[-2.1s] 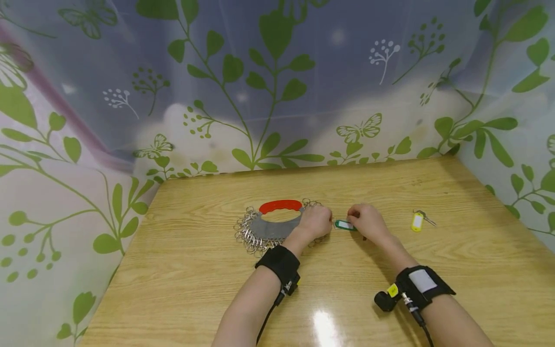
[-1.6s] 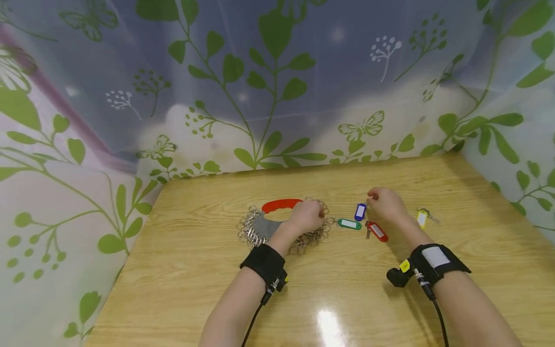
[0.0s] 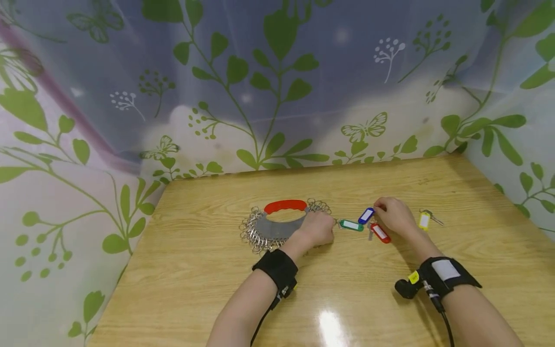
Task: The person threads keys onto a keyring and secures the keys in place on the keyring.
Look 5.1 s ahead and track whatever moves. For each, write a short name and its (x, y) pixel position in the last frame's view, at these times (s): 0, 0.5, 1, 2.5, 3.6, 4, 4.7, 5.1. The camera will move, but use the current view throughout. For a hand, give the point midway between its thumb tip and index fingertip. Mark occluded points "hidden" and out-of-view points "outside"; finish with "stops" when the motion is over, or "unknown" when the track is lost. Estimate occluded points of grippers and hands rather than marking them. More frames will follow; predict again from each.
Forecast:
key with blue tag: (367, 215) (367, 211) (370, 208) (360, 209) (364, 222) (364, 224) (356, 232) (353, 233)
left hand: (325, 230) (326, 224) (319, 219) (317, 221) (309, 226) (312, 223) (321, 221) (321, 220)
right hand: (370, 207) (372, 202) (369, 198) (357, 201) (350, 205) (350, 208) (341, 218) (337, 221)

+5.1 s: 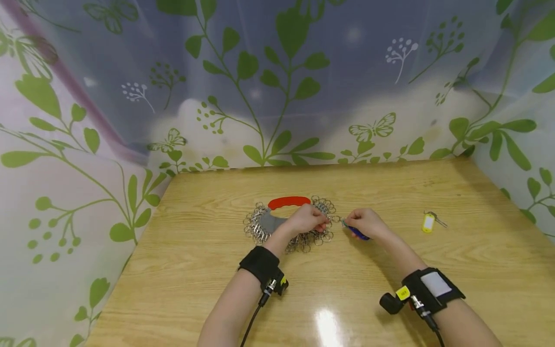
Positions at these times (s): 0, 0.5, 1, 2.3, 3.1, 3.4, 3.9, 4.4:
key with blue tag: (357, 232) (352, 234) (342, 232) stops
right hand: (342, 220) (337, 221) (330, 215) stops

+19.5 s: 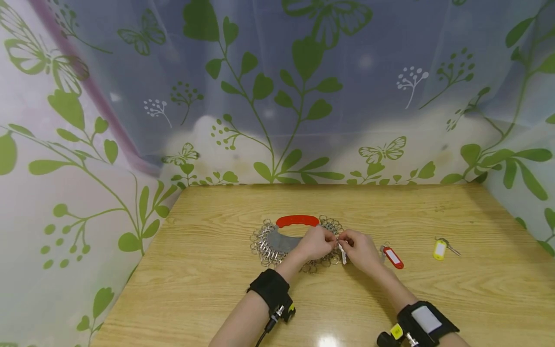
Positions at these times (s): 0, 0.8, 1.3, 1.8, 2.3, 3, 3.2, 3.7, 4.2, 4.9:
key with blue tag: (343, 254) (343, 254) (351, 258) (354, 261) (357, 267) (356, 273) (357, 274) (354, 272) stops
left hand: (331, 243) (334, 241) (338, 245) (335, 245) (332, 247) (327, 247) (327, 248) (324, 250) (321, 258) (316, 262)
right hand: (335, 237) (335, 236) (339, 237) (342, 242) (344, 248) (342, 254) (342, 255) (345, 253) (379, 238) (381, 243)

